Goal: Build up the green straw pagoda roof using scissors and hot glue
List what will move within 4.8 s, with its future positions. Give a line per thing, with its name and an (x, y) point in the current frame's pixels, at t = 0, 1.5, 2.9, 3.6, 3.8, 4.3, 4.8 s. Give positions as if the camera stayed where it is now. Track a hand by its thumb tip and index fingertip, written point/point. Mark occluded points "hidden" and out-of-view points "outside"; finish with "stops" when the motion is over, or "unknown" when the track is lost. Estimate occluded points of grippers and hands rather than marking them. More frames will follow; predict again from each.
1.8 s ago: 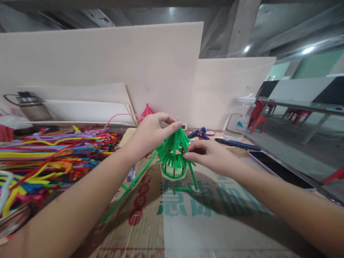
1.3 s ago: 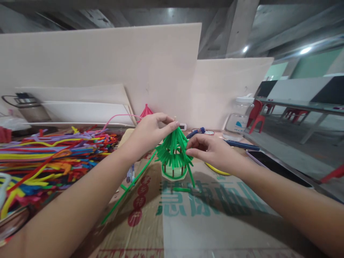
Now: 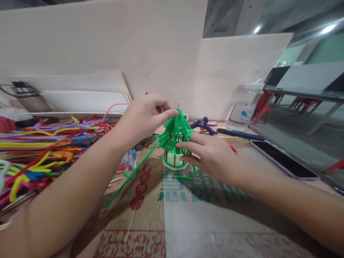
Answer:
left hand: (177, 112)/(171, 118) (175, 159)/(164, 169) (173, 158)/(168, 164) (174, 158)/(169, 165) (174, 158)/(168, 166) (173, 155)/(168, 153) (166, 154)/(166, 159)
right hand: (182, 156)/(179, 148) (205, 142)/(199, 156) (203, 144)/(205, 150) (260, 95)/(262, 105) (323, 57)/(307, 73) (205, 142)/(204, 147) (203, 148)/(201, 154)

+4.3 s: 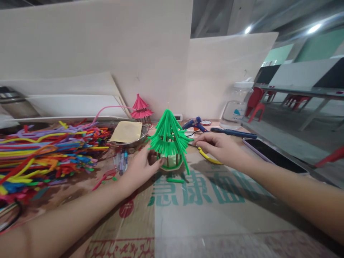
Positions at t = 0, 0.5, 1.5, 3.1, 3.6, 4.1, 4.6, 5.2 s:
green pagoda model: (169, 140) (170, 141) (179, 150) (179, 150) (181, 151) (176, 151) stops
left hand: (165, 158)/(160, 156) (158, 157)/(158, 162) (156, 142)/(155, 145) (142, 128)/(132, 137) (165, 140)/(165, 139) unknown
right hand: (195, 143)/(195, 148) (194, 149)/(193, 155) (189, 158)/(184, 159) (189, 157)/(185, 160) (190, 158)/(192, 163) (187, 159)/(190, 166) (188, 159)/(187, 163) (191, 160)/(186, 163)

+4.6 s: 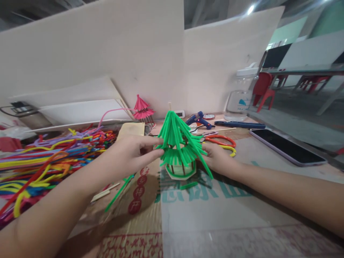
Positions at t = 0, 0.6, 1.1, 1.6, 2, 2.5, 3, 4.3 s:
left hand: (164, 153)/(162, 159) (165, 148)/(161, 155) (163, 143)/(159, 146) (158, 154)/(159, 157) (163, 148)/(161, 154) (162, 146)/(166, 147) (173, 154)/(174, 154) (182, 108)/(182, 113)

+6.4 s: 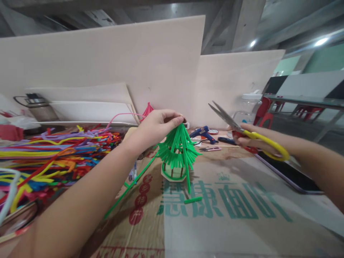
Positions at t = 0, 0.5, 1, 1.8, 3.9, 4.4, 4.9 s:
red and yellow handled scissors: (230, 161) (258, 164) (241, 163) (241, 164) (221, 163) stops
left hand: (186, 119)/(184, 125) (191, 120)/(189, 125) (192, 121)/(190, 126) (195, 122)/(194, 127) (178, 116)/(174, 121) (181, 116)/(178, 121) (181, 117)/(178, 120)

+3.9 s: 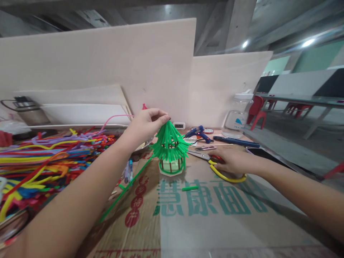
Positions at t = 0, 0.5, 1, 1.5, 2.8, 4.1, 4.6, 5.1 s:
blue hot glue gun: (197, 132) (197, 132) (196, 132) (206, 117) (199, 138) stops
right hand: (214, 165)/(207, 157) (204, 146)/(210, 152) (197, 140)/(198, 137) (201, 124)/(199, 123) (197, 151)/(199, 140) (196, 153)/(198, 140) (197, 152)/(200, 140) (196, 152)/(199, 143)

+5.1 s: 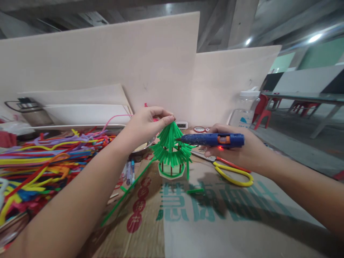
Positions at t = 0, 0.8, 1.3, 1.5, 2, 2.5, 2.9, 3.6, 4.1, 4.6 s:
blue hot glue gun: (212, 140) (212, 142) (216, 138) (218, 137) (217, 136) (215, 138) (215, 138) (214, 140) (214, 138) (216, 138)
right hand: (202, 153)/(204, 144) (202, 153)/(205, 139) (203, 151)/(207, 137) (204, 150)/(208, 137) (205, 149)/(208, 139) (204, 151)/(207, 138) (204, 151)/(206, 137) (203, 153)/(204, 138) (204, 152)/(203, 139) (205, 152)/(203, 136)

